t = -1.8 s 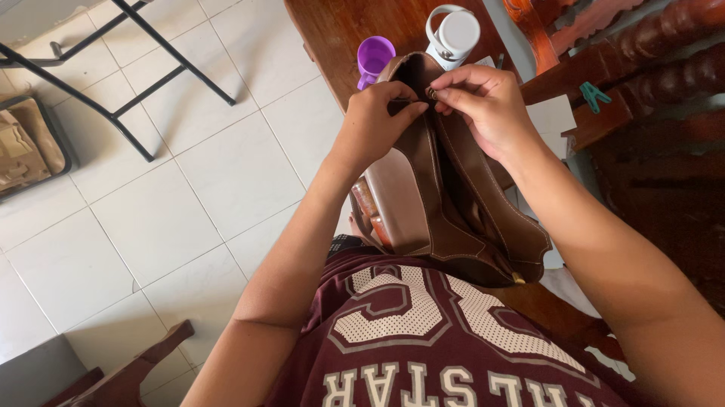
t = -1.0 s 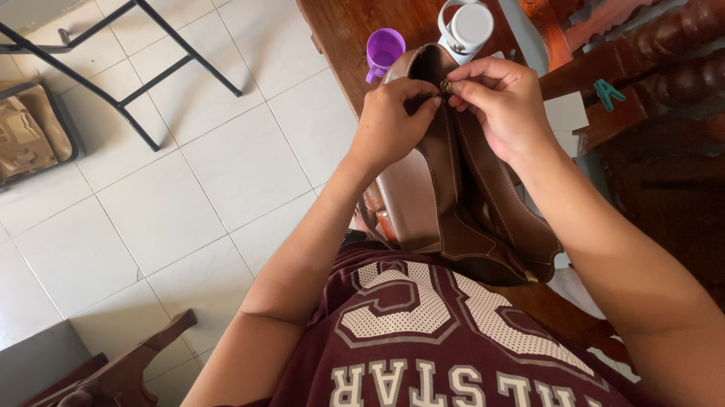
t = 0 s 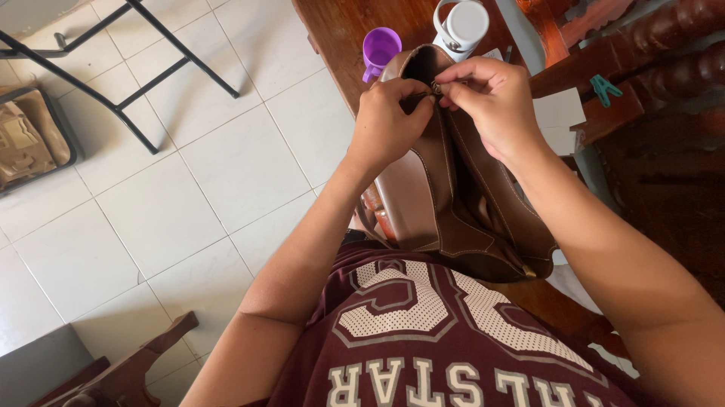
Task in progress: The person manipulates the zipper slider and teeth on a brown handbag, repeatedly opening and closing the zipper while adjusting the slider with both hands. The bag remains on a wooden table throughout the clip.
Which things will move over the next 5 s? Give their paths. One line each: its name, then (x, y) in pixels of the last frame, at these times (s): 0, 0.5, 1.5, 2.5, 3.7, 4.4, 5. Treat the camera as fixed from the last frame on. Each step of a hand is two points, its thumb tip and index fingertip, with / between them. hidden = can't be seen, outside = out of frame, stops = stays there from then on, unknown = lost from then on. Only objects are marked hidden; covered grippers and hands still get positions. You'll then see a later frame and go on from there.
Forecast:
brown leather handbag: (458, 182) (457, 182) (456, 181) (448, 180) (442, 180) (458, 179) (457, 185)
small metal zipper slider: (436, 89) (435, 97) (433, 98) (423, 97) hidden (446, 95) (445, 103)
left hand: (426, 101)/(426, 89) (428, 103)/(428, 93) (422, 102)/(425, 90) (416, 108)/(415, 96) (412, 84)/(411, 76) (433, 105)/(431, 92) (434, 116)/(433, 105)
right hand: (448, 88)/(441, 79) (447, 89)/(436, 85) (446, 90)/(436, 84) (435, 93)/(428, 87) (438, 110)/(436, 106) (456, 100)/(452, 81) (463, 107)/(460, 96)

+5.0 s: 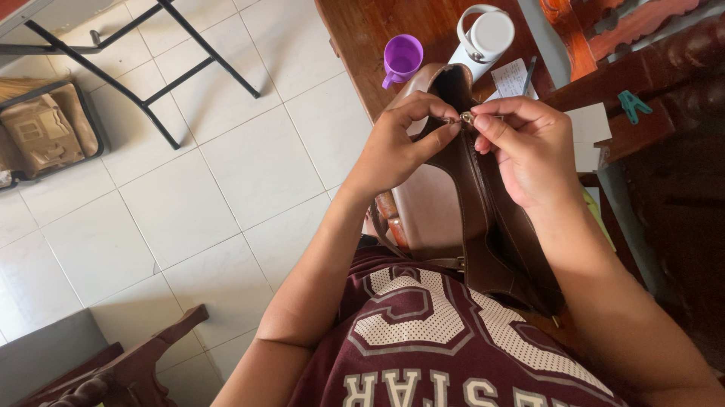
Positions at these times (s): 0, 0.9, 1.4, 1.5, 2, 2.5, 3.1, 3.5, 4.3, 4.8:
small metal zipper slider: (466, 118) (450, 122) (437, 114) (443, 120) (454, 120) (459, 119) (446, 119) stops
left hand: (454, 130)/(454, 119) (439, 122)/(437, 115) (431, 118)/(432, 109) (436, 122)/(438, 113) (448, 125)/(448, 114) (450, 119)/(457, 112) (432, 117)/(442, 111) (430, 118)/(441, 111) (436, 123)/(443, 114) (437, 123)/(446, 114)
right hand: (484, 122)/(482, 111) (471, 128)/(461, 106) (477, 117)/(469, 98) (479, 112)/(470, 87) (476, 116)/(471, 98) (476, 116)/(471, 104) (466, 116)/(462, 110) (461, 115)/(460, 108) (460, 117)/(460, 113) (460, 121)/(463, 116)

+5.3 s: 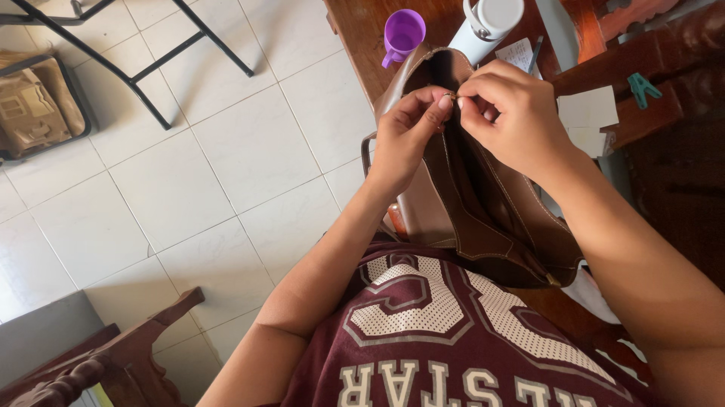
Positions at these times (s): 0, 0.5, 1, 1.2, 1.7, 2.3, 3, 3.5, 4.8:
small metal zipper slider: (453, 98) (450, 105) (449, 102) (450, 102) (451, 104) (456, 102) (458, 106) (456, 108) (441, 109)
left hand: (443, 102)/(450, 98) (441, 105)/(449, 98) (440, 105)/(447, 97) (442, 105)/(448, 98) (444, 106)/(448, 99) (446, 103)/(452, 93) (445, 105)/(455, 95) (445, 108)/(454, 98) (432, 110)/(439, 108)
right hand: (461, 102)/(463, 95) (460, 101)/(463, 95) (459, 104)/(463, 98) (460, 103)/(464, 99) (462, 102)/(465, 97) (470, 91)/(463, 90) (491, 90)/(484, 92) (491, 88)/(483, 93) (456, 99)/(462, 93)

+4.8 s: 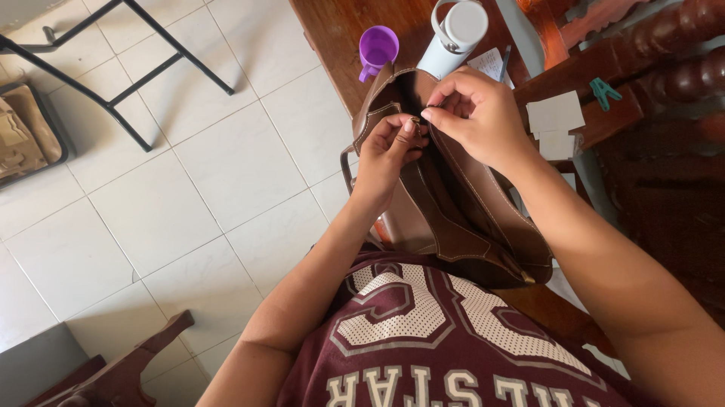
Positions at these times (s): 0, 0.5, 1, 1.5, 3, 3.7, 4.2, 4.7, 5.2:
left hand: (408, 124)/(415, 121) (409, 124)/(417, 122) (406, 122)/(413, 117) (410, 118)/(416, 109) (413, 118)/(409, 106) (415, 118)/(411, 110) (416, 115)/(410, 107) (415, 120)/(409, 112) (422, 128)/(415, 119)
right hand: (429, 112)/(434, 106) (428, 112)/(431, 105) (433, 105)/(426, 99) (432, 108)/(426, 104) (433, 110)/(423, 106) (433, 110)/(445, 95) (430, 111)/(445, 100) stops

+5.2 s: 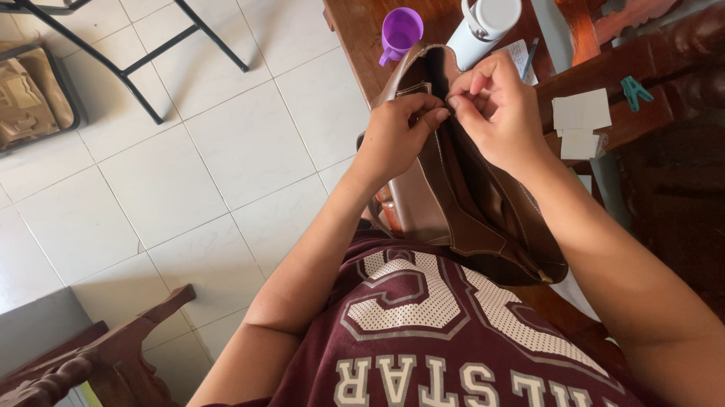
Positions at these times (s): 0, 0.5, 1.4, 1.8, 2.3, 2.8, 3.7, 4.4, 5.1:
small metal zipper slider: (449, 107) (453, 103) (453, 115) (456, 112) (449, 116) (468, 142) (463, 117) (453, 98) (458, 105)
left hand: (446, 113)/(439, 105) (449, 116)/(447, 103) (445, 104)/(444, 108) (455, 102)/(450, 91) (439, 83)/(435, 80) (439, 76)/(434, 74) (450, 73)/(446, 79) (446, 73)/(447, 79) (461, 86)/(455, 79)
right hand: (455, 97)/(477, 87) (467, 93)/(467, 87) (442, 126)/(443, 138) (449, 118)/(453, 130) (452, 127)/(458, 129) (474, 153)/(480, 157) (466, 115)/(465, 128) (467, 114)/(473, 117) (473, 98)/(461, 63)

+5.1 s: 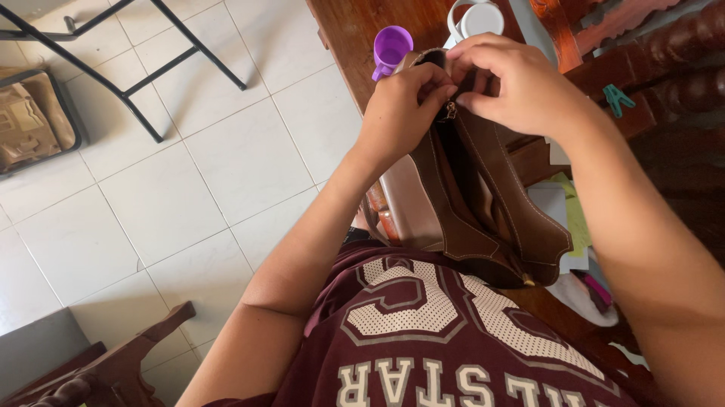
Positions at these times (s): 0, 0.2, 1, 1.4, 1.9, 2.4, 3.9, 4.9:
left hand: (453, 90)/(447, 84) (453, 89)/(446, 85) (433, 81)/(424, 66) (417, 117)/(421, 86) (428, 115)/(412, 113) (419, 124)/(425, 108) (448, 123)/(444, 107) (448, 126)/(440, 118)
right hand: (465, 102)/(452, 68) (461, 108)/(458, 87) (467, 99)/(465, 92) (469, 100)/(460, 94) (467, 109)/(460, 100) (468, 118)/(458, 106) (467, 103)/(459, 93) (463, 110)/(455, 98)

